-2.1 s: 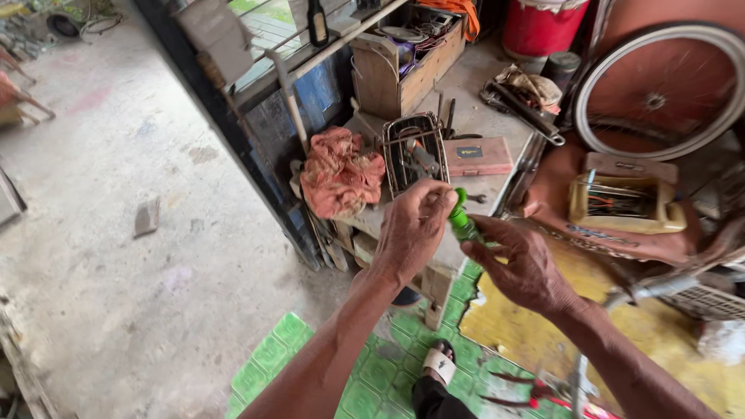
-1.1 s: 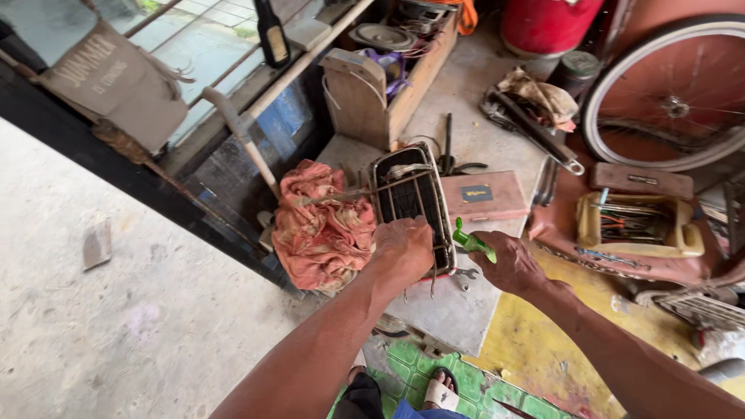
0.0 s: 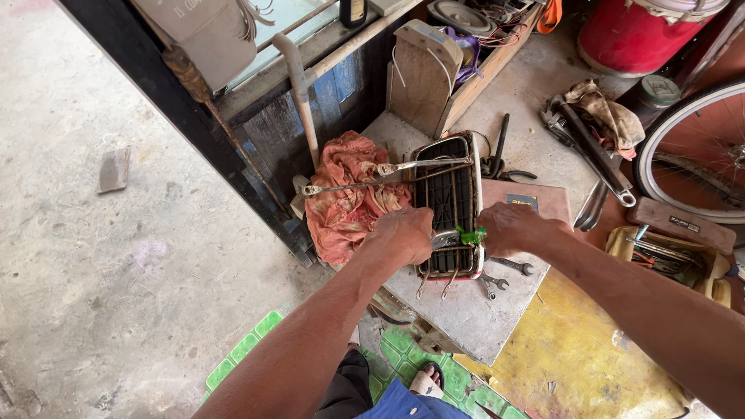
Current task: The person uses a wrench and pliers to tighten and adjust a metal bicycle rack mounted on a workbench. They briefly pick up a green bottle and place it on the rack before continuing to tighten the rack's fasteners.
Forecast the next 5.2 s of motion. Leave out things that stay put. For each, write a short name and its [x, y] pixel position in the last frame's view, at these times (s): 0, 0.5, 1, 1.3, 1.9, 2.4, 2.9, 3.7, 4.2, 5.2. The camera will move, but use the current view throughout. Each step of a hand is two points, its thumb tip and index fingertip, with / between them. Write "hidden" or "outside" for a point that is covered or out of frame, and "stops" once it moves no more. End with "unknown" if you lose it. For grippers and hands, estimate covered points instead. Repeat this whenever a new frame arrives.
small green bottle: [476, 236] [478, 235] [477, 232] [479, 232] [484, 233] [512, 254] [485, 314] [454, 268] [458, 273] [459, 276]
metal bicycle rack with white-edged seat pad: [448, 206] [445, 207] [445, 208] [445, 208] [445, 210] [455, 210] [458, 209] [460, 212] [464, 215] [465, 216]
locking pliers with black and orange handles: [440, 240] [438, 238] [436, 239] [438, 238] [443, 240] [461, 245] [479, 249] [507, 270] [513, 280] [515, 286]
left hand: [412, 248]/[418, 229] [408, 248]/[416, 228] [411, 247]/[416, 229] [411, 249]/[416, 232] [417, 248]/[421, 240] [452, 243]/[460, 235] [493, 226]/[484, 231] [433, 258]/[442, 252] [449, 262]/[455, 261] [445, 272]/[451, 265]
right hand: [490, 245]/[484, 232] [490, 243]/[482, 230] [484, 241]/[477, 225] [486, 242]/[479, 226] [489, 244]/[485, 230] [507, 267]/[510, 252] [477, 320]/[482, 306] [449, 279]/[462, 272] [455, 285]/[465, 272] [455, 287]/[464, 277]

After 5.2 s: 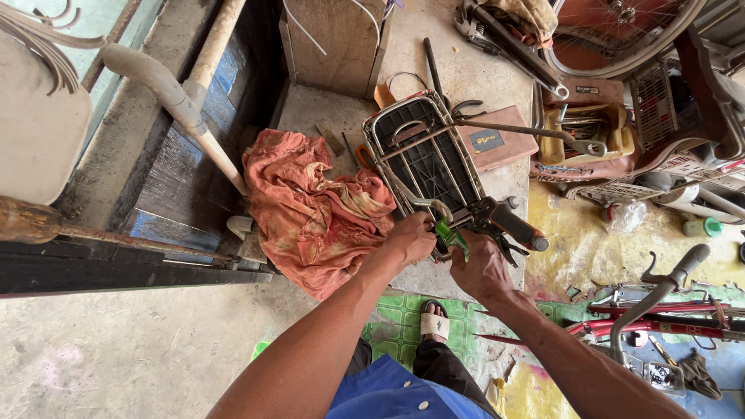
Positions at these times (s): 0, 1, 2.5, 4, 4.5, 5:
small green bottle: [452, 236] [450, 236] [576, 182] outside outside outside
metal bicycle rack with white-edged seat pad: [426, 170] [426, 169] [432, 165] [422, 195] [460, 203] [483, 164]
locking pliers with black and orange handles: [510, 223] [511, 224] [480, 214] [474, 233] [509, 233] hidden
left hand: [433, 236]/[432, 225] [430, 237]/[430, 217] [447, 201]/[445, 184] [413, 174]/[414, 130] [433, 137]/[437, 94] [561, 162]/[536, 160]
right hand: [454, 250]/[456, 235] [452, 248]/[458, 232] [564, 194]/[584, 150] [94, 17]/outside outside [534, 101]/[525, 103]

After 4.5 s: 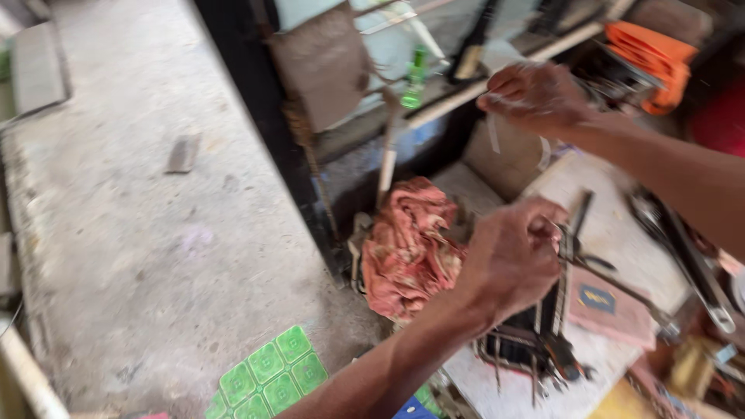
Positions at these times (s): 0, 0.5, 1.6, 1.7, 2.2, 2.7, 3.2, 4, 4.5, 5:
metal bicycle rack with white-edged seat pad: [533, 305] [573, 296] [544, 298] [544, 296] [534, 290] [530, 290] [527, 293] [518, 288] stops
locking pliers with black and orange handles: [559, 355] hidden hidden hidden hidden hidden [518, 330] [504, 325] stops
small open-ended steel wrench: [580, 382] [580, 382] [564, 392] [566, 394] [575, 399] [617, 393] [603, 380] [559, 340] [556, 340] [549, 328]
left hand: [541, 246]/[563, 222] [649, 343]/[628, 329] [542, 368]/[529, 352] [546, 372]/[533, 353] [544, 369]/[536, 343] [537, 350]/[530, 339] [496, 336]/[493, 326] [480, 333]/[477, 324] [482, 338]/[478, 329] [483, 337]/[482, 322]
right hand: [480, 106]/[491, 86] [677, 303]/[667, 300] [531, 386]/[555, 375] [532, 382]/[552, 370] [551, 389]/[552, 395] [596, 397]/[587, 393] [581, 363]/[574, 363] [559, 324]/[557, 331] [554, 324]/[554, 325] [543, 305]/[544, 292]

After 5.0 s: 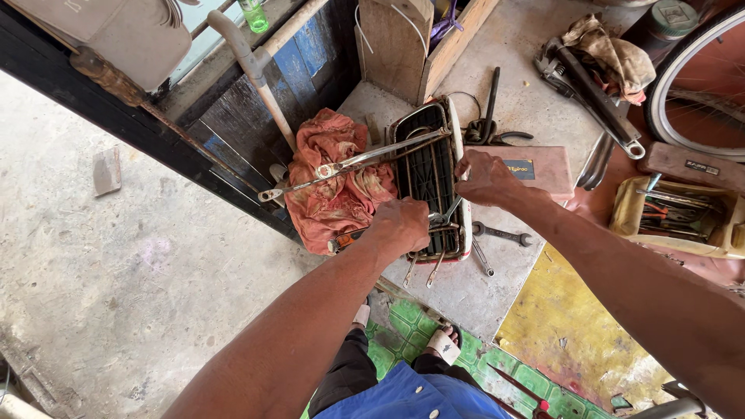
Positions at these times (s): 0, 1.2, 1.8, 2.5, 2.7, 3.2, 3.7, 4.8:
locking pliers with black and orange handles: [428, 219] [407, 225] [429, 222] hidden hidden hidden [434, 223] [418, 229]
small open-ended steel wrench: [455, 203] [438, 204] [480, 245] [452, 262] [452, 263] hidden hidden hidden
left hand: [411, 235]/[410, 222] [408, 241]/[389, 240] [429, 235]/[409, 239] [423, 234]/[419, 235] [424, 234]/[419, 236] [425, 234]/[420, 239] [417, 244]/[413, 248] [411, 248]/[404, 247]
right hand: [462, 188]/[463, 176] [443, 190]/[453, 197] [481, 255]/[482, 262] [448, 263]/[452, 272] [452, 266]/[457, 276] [448, 262]/[456, 269] [450, 254]/[457, 268] [446, 251]/[447, 271]

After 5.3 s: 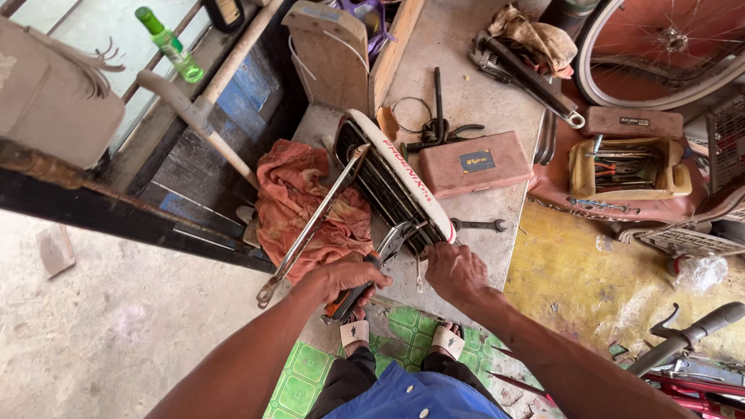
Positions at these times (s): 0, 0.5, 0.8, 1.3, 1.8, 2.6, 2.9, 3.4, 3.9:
locking pliers with black and orange handles: [375, 263] [386, 250] [386, 251] [390, 251] [390, 251] [397, 242] [397, 236] [392, 241] [392, 240]
small open-ended steel wrench: hidden [433, 256] [434, 256] [437, 255] [434, 245] [439, 233] [444, 235] hidden hidden
left hand: [393, 280]/[376, 289] [388, 274]/[376, 278] [389, 277]/[370, 293] [390, 278]/[374, 287] [381, 283]/[367, 286] [386, 278]/[377, 272] [387, 264]/[374, 264] [389, 268]/[381, 278] [391, 264]/[381, 274]
right hand: [429, 246]/[436, 263] [431, 242]/[434, 270] [430, 244]/[438, 271] [416, 223]/[438, 263] [413, 229]/[446, 259] [447, 242]/[458, 258] [452, 244]/[455, 263] [439, 246]/[446, 257] [438, 242]/[450, 255]

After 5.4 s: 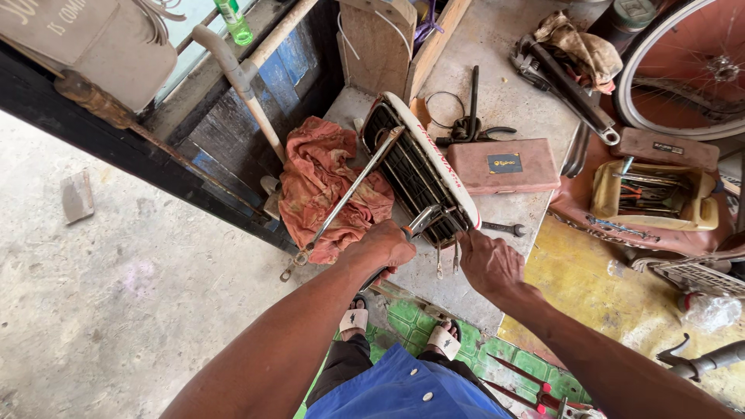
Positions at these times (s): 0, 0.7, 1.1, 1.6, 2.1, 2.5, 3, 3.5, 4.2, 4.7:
small open-ended steel wrench: [456, 226] [482, 204] [462, 215] [459, 213] [454, 213] [452, 214] [450, 216] [462, 214] [461, 216] [446, 194]
left hand: [408, 250]/[401, 254] [388, 239]/[384, 246] [386, 241]/[379, 244] [387, 246]/[377, 249] [386, 246]/[377, 249] [384, 249]/[374, 252] [380, 243]/[381, 253] [384, 253]/[377, 255] stops
right hand: [460, 234]/[469, 255] [493, 212]/[498, 216] [467, 219]/[474, 212] [469, 217]/[475, 215] [466, 214]/[472, 216] [462, 217]/[466, 217] [463, 217]/[461, 218] [464, 209]/[468, 210] [472, 203]/[470, 215] [452, 172]/[454, 189]

